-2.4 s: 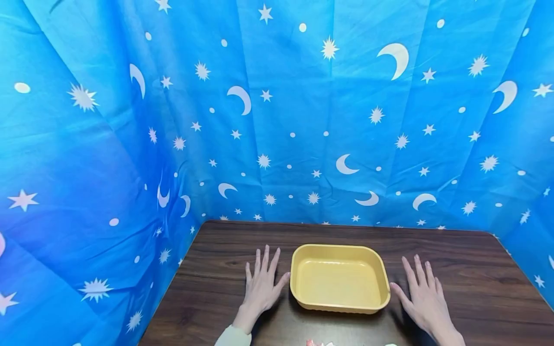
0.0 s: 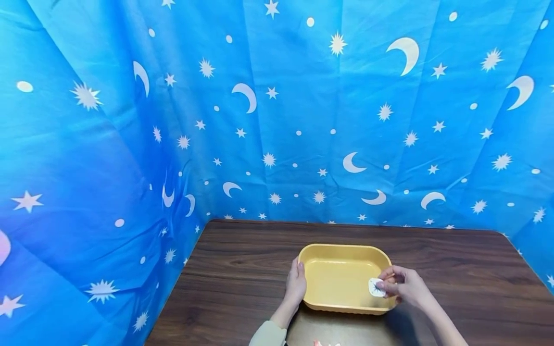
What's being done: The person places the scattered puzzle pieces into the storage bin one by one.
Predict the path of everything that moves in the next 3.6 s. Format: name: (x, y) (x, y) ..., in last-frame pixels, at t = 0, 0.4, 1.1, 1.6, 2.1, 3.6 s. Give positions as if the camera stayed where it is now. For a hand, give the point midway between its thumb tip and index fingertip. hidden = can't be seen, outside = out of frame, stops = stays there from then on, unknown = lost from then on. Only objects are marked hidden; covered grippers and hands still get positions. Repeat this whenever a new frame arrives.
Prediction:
white square puzzle piece with blue star: (377, 287) (350, 259) (323, 259) (320, 269) (316, 278) (317, 275)
right hand: (363, 280) (337, 253) (312, 254) (309, 267) (306, 272) (330, 249)

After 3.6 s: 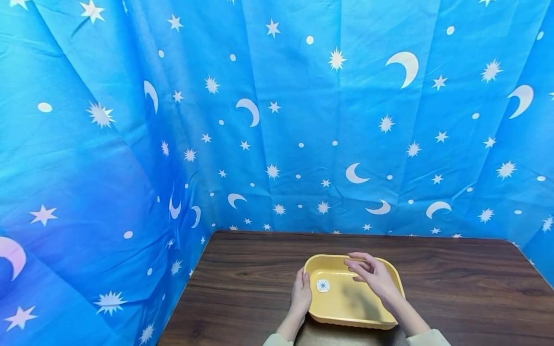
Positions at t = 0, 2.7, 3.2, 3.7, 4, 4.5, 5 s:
white strip puzzle piece with colorful text: hidden hidden hidden outside (416, 335) (394, 285) (373, 250)

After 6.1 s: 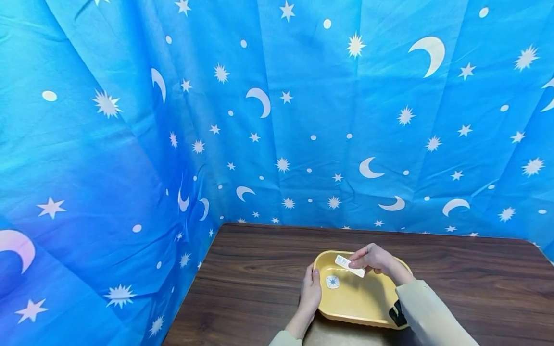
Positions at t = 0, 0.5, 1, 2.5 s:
white strip puzzle piece with colorful text: (350, 266) (355, 281) (353, 283) (356, 286)
right hand: (335, 262) (340, 277) (341, 278) (355, 262)

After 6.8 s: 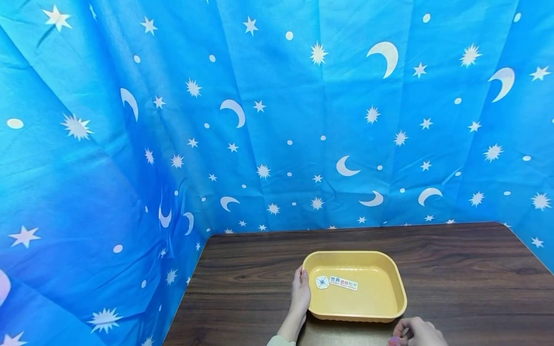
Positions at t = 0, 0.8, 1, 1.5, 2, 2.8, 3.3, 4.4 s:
pink and purple puzzle piece: (397, 342) (383, 300) (370, 287) (345, 258) (321, 268) (326, 293) (321, 304) (321, 306)
right hand: (378, 334) (363, 290) (351, 278) (333, 250) (308, 261) (309, 284) (307, 293) (307, 269)

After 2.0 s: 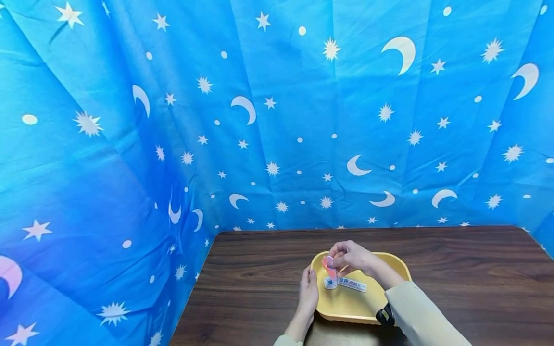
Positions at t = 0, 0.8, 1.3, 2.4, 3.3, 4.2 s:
pink and purple puzzle piece: (330, 267) (334, 293) (328, 303) stops
right hand: (316, 259) (317, 283) (315, 291) (315, 268) (364, 251) (383, 249)

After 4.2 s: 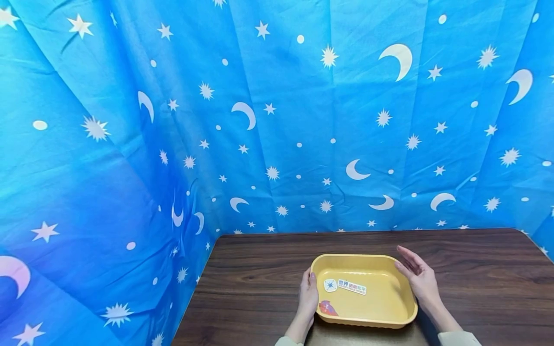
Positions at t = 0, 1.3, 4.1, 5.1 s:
red-orange patterned puzzle piece: hidden hidden outside (370, 302)
left hand: (301, 267) (286, 282) outside (357, 294)
right hand: (382, 253) (385, 266) stops

